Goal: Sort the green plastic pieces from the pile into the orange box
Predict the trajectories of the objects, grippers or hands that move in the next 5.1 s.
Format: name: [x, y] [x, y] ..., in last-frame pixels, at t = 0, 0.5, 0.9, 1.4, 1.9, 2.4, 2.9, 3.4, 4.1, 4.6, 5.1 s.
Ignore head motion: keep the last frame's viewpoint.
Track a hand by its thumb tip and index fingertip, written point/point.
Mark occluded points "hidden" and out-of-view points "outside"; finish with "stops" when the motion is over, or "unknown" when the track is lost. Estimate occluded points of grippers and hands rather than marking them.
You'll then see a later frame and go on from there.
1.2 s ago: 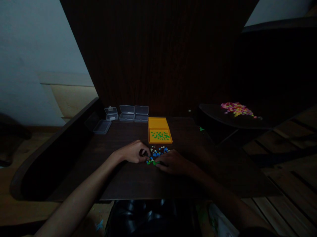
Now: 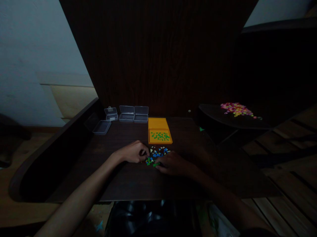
left hand: [145, 157]/[149, 159] [145, 159]/[148, 159] [146, 159]/[149, 158] [146, 159]/[149, 158] [144, 151]/[147, 152] [144, 158]/[148, 159] [147, 162]/[151, 161] [150, 159]/[151, 161] [148, 157]/[147, 161] [149, 161]/[152, 161] [150, 164]/[154, 165]
right hand: [158, 168]/[156, 166] [158, 168]/[159, 171] [159, 168]/[158, 171] [160, 173]/[159, 175] [160, 172]/[158, 173] [159, 172]/[160, 172] [160, 171]/[162, 170] [160, 174]/[159, 172] [163, 176]/[160, 174] [162, 173]/[159, 172] [161, 172]/[160, 172]

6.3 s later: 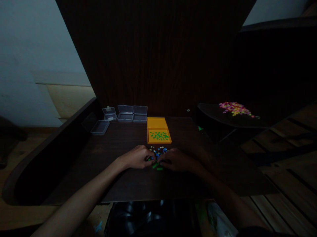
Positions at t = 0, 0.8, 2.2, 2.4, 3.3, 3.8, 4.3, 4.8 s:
left hand: [152, 162]/[154, 164] [152, 163]/[154, 163] [150, 165]/[153, 167] [150, 165]/[153, 167] [152, 163]/[154, 165] [152, 163]/[153, 166] [156, 166]/[156, 166] [159, 172]/[157, 172]
right hand: [162, 165]/[158, 164] [162, 165]/[158, 164] [163, 167]/[159, 167] [162, 167]/[160, 166] [163, 164]/[163, 165] [164, 165]/[163, 166] [163, 156]/[162, 158] [164, 153]/[161, 153]

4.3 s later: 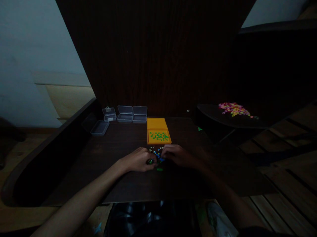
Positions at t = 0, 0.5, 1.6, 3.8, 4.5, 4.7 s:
bunch of small green plastic pieces: [159, 170] [157, 169] [154, 166] [153, 137] hidden hidden
left hand: [156, 166]/[156, 166] [159, 173]/[157, 172] [153, 169]/[153, 167] [151, 139]/[153, 136] [156, 146]/[158, 146] [156, 150]/[158, 150]
right hand: [163, 156]/[162, 159] [164, 153]/[161, 153] [164, 155]/[161, 155] [166, 147]/[163, 147] [166, 145]/[164, 144] [167, 143]/[166, 142]

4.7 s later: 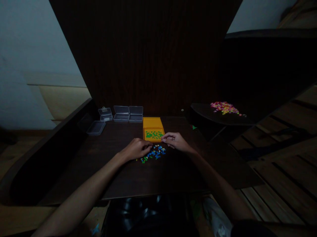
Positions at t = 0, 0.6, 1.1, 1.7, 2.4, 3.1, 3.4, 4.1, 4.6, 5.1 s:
left hand: [151, 147]/[153, 147] [151, 147]/[155, 146] [153, 149]/[155, 148] [148, 159]/[150, 159] [150, 148]/[151, 150] [145, 138]/[147, 138] [146, 137]/[148, 137] [142, 140]/[146, 141] [140, 157]/[146, 159] [142, 158]/[146, 159]
right hand: [162, 141]/[161, 140] [160, 134]/[158, 136] [159, 135]/[156, 135] [162, 136]/[158, 137] [158, 161]/[156, 162] [161, 137]/[159, 138] [160, 136]/[159, 137] [164, 136]/[159, 137] [150, 162]/[147, 162] [151, 164]/[148, 162]

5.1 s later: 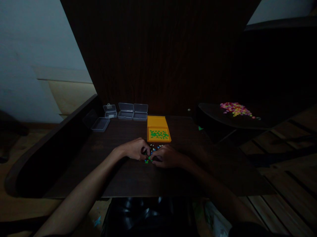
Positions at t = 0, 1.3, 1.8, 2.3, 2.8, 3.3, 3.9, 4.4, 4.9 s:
left hand: [145, 157]/[150, 159] [151, 138]/[152, 139] [151, 138]/[152, 138] [151, 142]/[153, 138] [145, 142]/[152, 138] [139, 146]/[144, 146] [143, 156]/[146, 156] [146, 155]/[147, 156] [142, 152]/[147, 155]
right hand: [154, 164]/[151, 161] [161, 138]/[160, 139] [162, 138]/[160, 138] [165, 142]/[160, 138] [148, 165]/[148, 162] [151, 167]/[150, 164] [152, 162]/[150, 160] [167, 133]/[165, 133] [167, 130]/[165, 130]

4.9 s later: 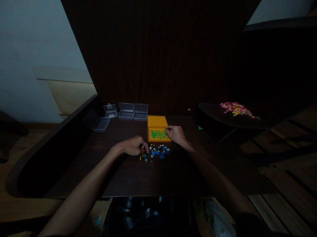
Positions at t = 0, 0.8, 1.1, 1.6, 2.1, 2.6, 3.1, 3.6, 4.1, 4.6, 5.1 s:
left hand: [143, 152]/[148, 155] [142, 155]/[147, 155] [144, 152]/[146, 153] [144, 141]/[145, 141] [149, 136]/[149, 137] [149, 138]/[150, 138] [149, 138]/[152, 138] [150, 137]/[152, 137] [149, 139]/[151, 136] [146, 147]/[146, 143] [147, 147]/[154, 142]
right hand: [167, 130]/[165, 129] [170, 130]/[168, 129] [169, 130]/[167, 130] [169, 131]/[166, 131] [168, 131]/[166, 132] [168, 132]/[165, 132] [166, 134]/[164, 134] [164, 137]/[162, 137] [164, 141]/[161, 139] [164, 141]/[161, 140] [167, 146]/[164, 145]

